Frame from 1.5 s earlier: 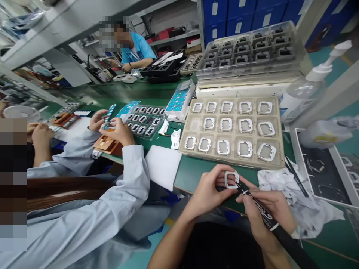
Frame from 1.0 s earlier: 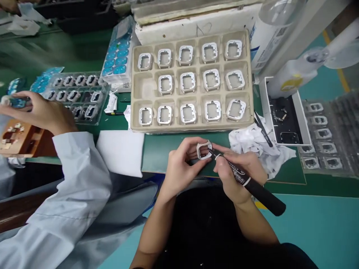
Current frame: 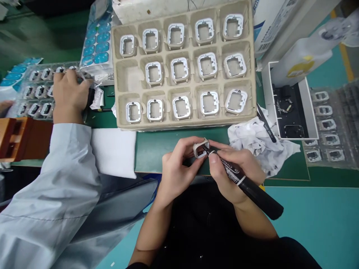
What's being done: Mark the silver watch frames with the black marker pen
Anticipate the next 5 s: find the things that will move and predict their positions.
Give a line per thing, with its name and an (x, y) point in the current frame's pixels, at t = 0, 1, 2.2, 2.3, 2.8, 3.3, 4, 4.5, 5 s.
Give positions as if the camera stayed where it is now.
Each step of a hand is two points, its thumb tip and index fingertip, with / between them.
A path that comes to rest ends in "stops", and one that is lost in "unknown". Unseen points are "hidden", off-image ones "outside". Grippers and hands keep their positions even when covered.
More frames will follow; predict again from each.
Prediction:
left hand: (206, 154)/(201, 141) (206, 154)/(201, 141) (207, 155)/(201, 141) (207, 155)/(201, 141) (217, 161)/(198, 138) (213, 154)/(199, 138) (214, 155)/(198, 137) (211, 152)/(201, 138) (207, 151)/(200, 138)

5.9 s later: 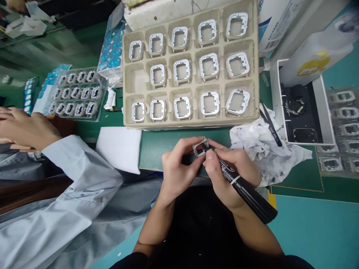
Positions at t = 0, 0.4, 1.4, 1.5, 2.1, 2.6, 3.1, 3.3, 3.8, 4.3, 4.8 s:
black marker pen: (239, 183) (239, 184) (242, 182) (242, 181) (241, 180) (251, 182) (254, 179) (262, 179) (257, 181) (255, 179) (255, 176)
silver watch frame: (201, 147) (200, 147) (199, 149) (198, 150) (200, 148) (200, 146) (201, 145) (200, 146) (133, 73) hidden hidden
left hand: (206, 152)/(203, 140) (207, 154)/(202, 140) (216, 162)/(200, 140) (216, 162)/(200, 141) (211, 154)/(202, 140) (216, 160)/(201, 139) (217, 160)/(205, 140) (216, 162)/(206, 137) (149, 83)/(139, 61) (161, 82)/(158, 69) (163, 83)/(169, 65)
right hand: (205, 154)/(208, 156) (205, 153)/(206, 156) (208, 153)/(210, 161) (208, 152)/(211, 161) (207, 155)/(211, 157) (212, 153)/(213, 161) (217, 154)/(220, 160) (224, 151)/(227, 155) (222, 152)/(230, 154) (221, 152)/(226, 153) (220, 150)/(228, 151)

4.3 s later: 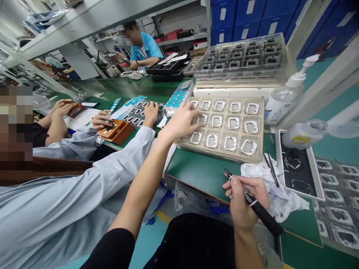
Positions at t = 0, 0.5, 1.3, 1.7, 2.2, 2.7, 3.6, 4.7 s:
black marker pen: (253, 203) (253, 201) (258, 207) (241, 198) (239, 196) stops
silver watch frame: (203, 120) (202, 118) (205, 157) (213, 168) stops
left hand: (199, 123)/(200, 116) (200, 123)/(206, 115) (214, 167)/(211, 148) (218, 177)/(215, 163) (217, 178)/(216, 165) (217, 177)/(217, 166) (218, 177)/(217, 167) (220, 181)/(217, 166)
right hand: (231, 175)/(234, 179) (230, 174)/(235, 178) (234, 175)/(240, 181) (220, 176)/(225, 179) (218, 173)/(219, 176) (219, 172)/(221, 177) (219, 172)/(220, 176) (221, 172)/(222, 179)

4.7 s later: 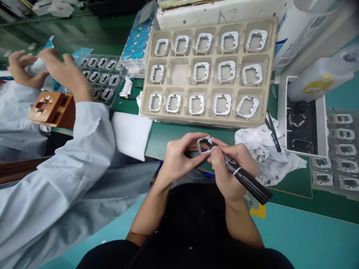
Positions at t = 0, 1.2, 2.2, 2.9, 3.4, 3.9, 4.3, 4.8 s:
black marker pen: (240, 172) (236, 172) (242, 171) (255, 181) (251, 178) (253, 178) (253, 178) (249, 177)
silver watch frame: (204, 144) (205, 145) (207, 143) (175, 83) (179, 67) (181, 101) (177, 82) (180, 71)
left hand: (213, 155)/(208, 137) (209, 153)/(209, 140) (216, 157)/(212, 136) (185, 98)/(173, 55) (181, 79)/(181, 37) (196, 120)/(171, 74) (190, 94)/(172, 58) (186, 78)/(185, 61)
right hand: (214, 146)/(215, 155) (211, 147)/(212, 152) (216, 148)/(220, 153) (231, 152)/(231, 156) (226, 152)/(229, 154) stops

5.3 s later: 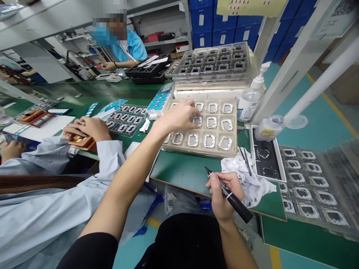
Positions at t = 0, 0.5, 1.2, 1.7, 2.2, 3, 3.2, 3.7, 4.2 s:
black marker pen: (229, 195) (229, 196) (223, 195) (219, 189) stops
silver watch frame: (197, 121) (190, 127) (199, 167) stops
left hand: (196, 126)/(200, 118) (195, 140)/(192, 125) (203, 178)/(202, 162) stops
right hand: (211, 174)/(214, 177) (212, 175)/(214, 178) (204, 175)/(205, 175) (202, 172)/(203, 171) (202, 171)/(203, 171) (202, 171)/(204, 172) (201, 173)/(201, 173) (202, 172)/(204, 173) (203, 170)/(204, 175)

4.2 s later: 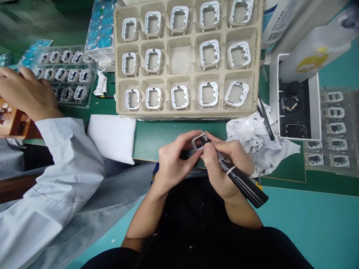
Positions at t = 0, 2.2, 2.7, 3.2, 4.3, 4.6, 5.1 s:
black marker pen: (234, 173) hidden (255, 165) (257, 174) (237, 175) (230, 176) (230, 173)
silver watch frame: (200, 141) (187, 49) hidden hidden (178, 59) stops
silver watch frame: (209, 55) (209, 55) (209, 55) (217, 49) (186, 140) (193, 141) (196, 141)
left hand: (204, 148)/(201, 133) (183, 68)/(187, 35) (206, 49)/(208, 39) (212, 60)/(216, 41) (203, 149)/(186, 125) (204, 146)/(194, 131) (202, 144)/(198, 133)

